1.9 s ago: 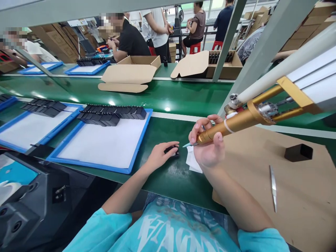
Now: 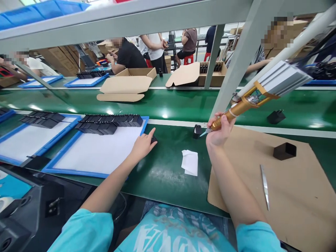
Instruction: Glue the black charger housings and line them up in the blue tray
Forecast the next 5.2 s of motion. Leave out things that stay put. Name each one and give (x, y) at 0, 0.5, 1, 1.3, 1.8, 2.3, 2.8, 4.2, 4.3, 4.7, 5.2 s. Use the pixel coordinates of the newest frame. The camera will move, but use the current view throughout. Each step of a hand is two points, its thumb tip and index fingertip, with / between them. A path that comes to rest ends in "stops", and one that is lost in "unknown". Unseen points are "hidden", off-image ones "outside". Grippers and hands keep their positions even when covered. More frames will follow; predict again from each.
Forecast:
gold glue dispenser gun: (240, 107) (236, 108) (231, 111) (229, 113) (224, 117) (223, 122) stops
black charger housing: (197, 131) (195, 129) (171, 157) (168, 154) (171, 157) (168, 152) (168, 152) (166, 155) (164, 157) (164, 155) (168, 156)
left hand: (156, 141)/(154, 129) (198, 135)/(199, 122) (171, 164)/(178, 148) (171, 159)/(172, 146) (177, 164)/(173, 152) (175, 157)/(173, 147) (175, 158)/(173, 147) (170, 160)/(170, 150) (168, 162)/(168, 151) (170, 154)/(173, 150) (173, 157)/(176, 154)
right hand: (224, 115)/(225, 116) (217, 118)/(218, 117) (213, 120)/(213, 118) (210, 123)/(209, 119) (203, 128)/(200, 122) (202, 134)/(195, 126) (203, 135)/(195, 127) (201, 135)/(196, 124) stops

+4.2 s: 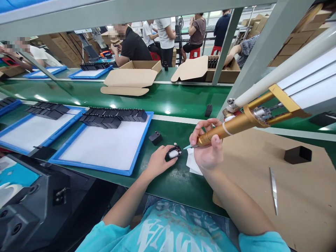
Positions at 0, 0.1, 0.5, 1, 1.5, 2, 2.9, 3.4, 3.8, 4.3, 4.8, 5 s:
gold glue dispenser gun: (242, 122) (241, 122) (240, 121) (241, 121) (240, 119) (240, 115) (239, 115) (241, 114) (241, 114) (240, 117) (239, 125) (240, 124)
black charger housing: (173, 153) (170, 155) (171, 154) (174, 155) (162, 142) (152, 138) stops
black charger housing: (208, 110) (208, 110) (208, 110) (208, 110) (208, 110) (180, 106) (183, 157) (182, 163) (180, 164) (178, 163) (176, 155) (174, 153)
left hand: (175, 158)/(175, 148) (173, 160)/(173, 148) (175, 152)/(178, 148) (178, 155)/(181, 152) (165, 145)/(162, 135) (182, 111)/(172, 99) (180, 158)/(181, 151) (180, 166)/(182, 154) (177, 171)/(181, 158) (173, 163)/(176, 156) (179, 160)/(177, 149) (178, 158)/(176, 148)
right hand: (214, 135)/(209, 123) (214, 135)/(209, 123) (212, 133)/(209, 122) (212, 133)/(209, 123) (211, 130)/(210, 121) (213, 125)/(213, 118) (213, 124)/(214, 116) (215, 123)/(215, 116) (215, 123)/(215, 117) (214, 126)/(213, 118) (211, 136)/(208, 124) (211, 136)/(208, 128)

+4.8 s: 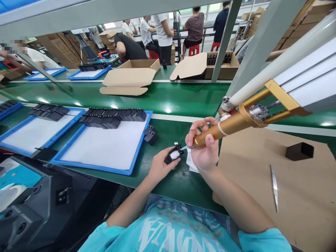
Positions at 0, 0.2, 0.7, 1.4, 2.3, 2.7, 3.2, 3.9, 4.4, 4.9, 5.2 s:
black charger housing: (174, 154) (172, 152) (172, 152) (182, 151) (174, 153) (179, 160) stops
left hand: (178, 159)/(176, 148) (177, 157)/(175, 147) (177, 157)/(175, 146) (187, 156)/(184, 146) (177, 156)/(174, 148) (171, 169)/(163, 160) (184, 167)/(184, 159) stops
right hand: (208, 134)/(205, 122) (207, 134)/(204, 126) (209, 135)/(203, 126) (213, 140)/(204, 124) (213, 135)/(204, 123) (214, 131)/(206, 122) (213, 132)/(206, 122) stops

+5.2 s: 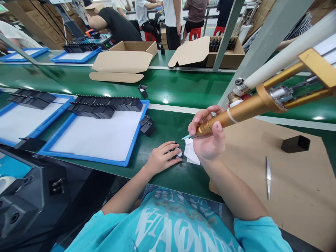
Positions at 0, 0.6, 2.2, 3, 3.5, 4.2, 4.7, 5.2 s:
gold glue dispenser gun: (249, 107) (248, 107) (256, 97) (251, 97) (251, 97) (250, 98) (252, 98) (253, 98)
black charger housing: (176, 153) (176, 153) (171, 141) (177, 151) (169, 146) (173, 148) (176, 149) (153, 133)
black charger housing: (143, 91) (143, 91) (138, 78) (187, 124) stops
left hand: (180, 160)/(181, 152) (180, 159)/(181, 154) (144, 86)/(139, 73) (180, 157)/(172, 134) (167, 136)/(169, 127) (177, 148)/(178, 143) (178, 150)/(179, 140) (156, 135)/(150, 119)
right hand: (217, 121)/(210, 111) (216, 121)/(210, 111) (229, 107)/(229, 95) (226, 106)/(229, 98) (224, 106)/(227, 99) stops

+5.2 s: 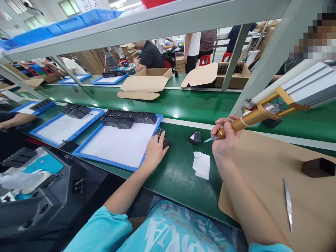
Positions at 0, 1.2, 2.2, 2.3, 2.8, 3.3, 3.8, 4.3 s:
gold glue dispenser gun: (253, 117) (246, 125) (260, 118) (261, 117) (264, 115) (256, 117) (259, 115) (255, 117)
black charger housing: (159, 133) (150, 140) (102, 126) (101, 126) (99, 124) stops
black charger housing: (162, 139) (140, 142) (107, 127) (105, 126) stops
black charger housing: (165, 143) (123, 147) (110, 127) stops
black charger housing: (271, 123) (271, 123) (271, 123) (271, 123) (271, 123) (214, 108) (186, 149) (175, 155)
left hand: (167, 146)/(164, 131) (126, 137)/(143, 126) (112, 130)/(97, 118) (113, 129)/(98, 118) (132, 115)/(122, 105) (212, 116)/(209, 107) (178, 159)/(186, 145) (183, 155)/(186, 151)

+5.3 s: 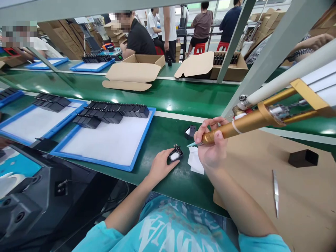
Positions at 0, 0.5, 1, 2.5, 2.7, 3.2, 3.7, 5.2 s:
black charger housing: (175, 155) (176, 152) (177, 152) (171, 154) (172, 152) (173, 156) (135, 134) (129, 135)
black charger housing: (327, 113) (327, 113) (327, 113) (327, 113) (327, 113) (327, 113) (327, 113) (172, 156)
left hand: (178, 162)/(176, 149) (180, 156)/(178, 146) (180, 156)/(179, 146) (172, 149)/(177, 142) (176, 150)/(180, 145) (178, 156)/(179, 150) (140, 136)/(135, 124) (171, 163)/(177, 141)
right hand: (215, 130)/(214, 122) (220, 136)/(213, 126) (224, 139)/(213, 126) (226, 134)/(216, 122) (223, 134)/(215, 122) (222, 133)/(215, 122) (222, 130)/(219, 119) (221, 123)/(222, 116)

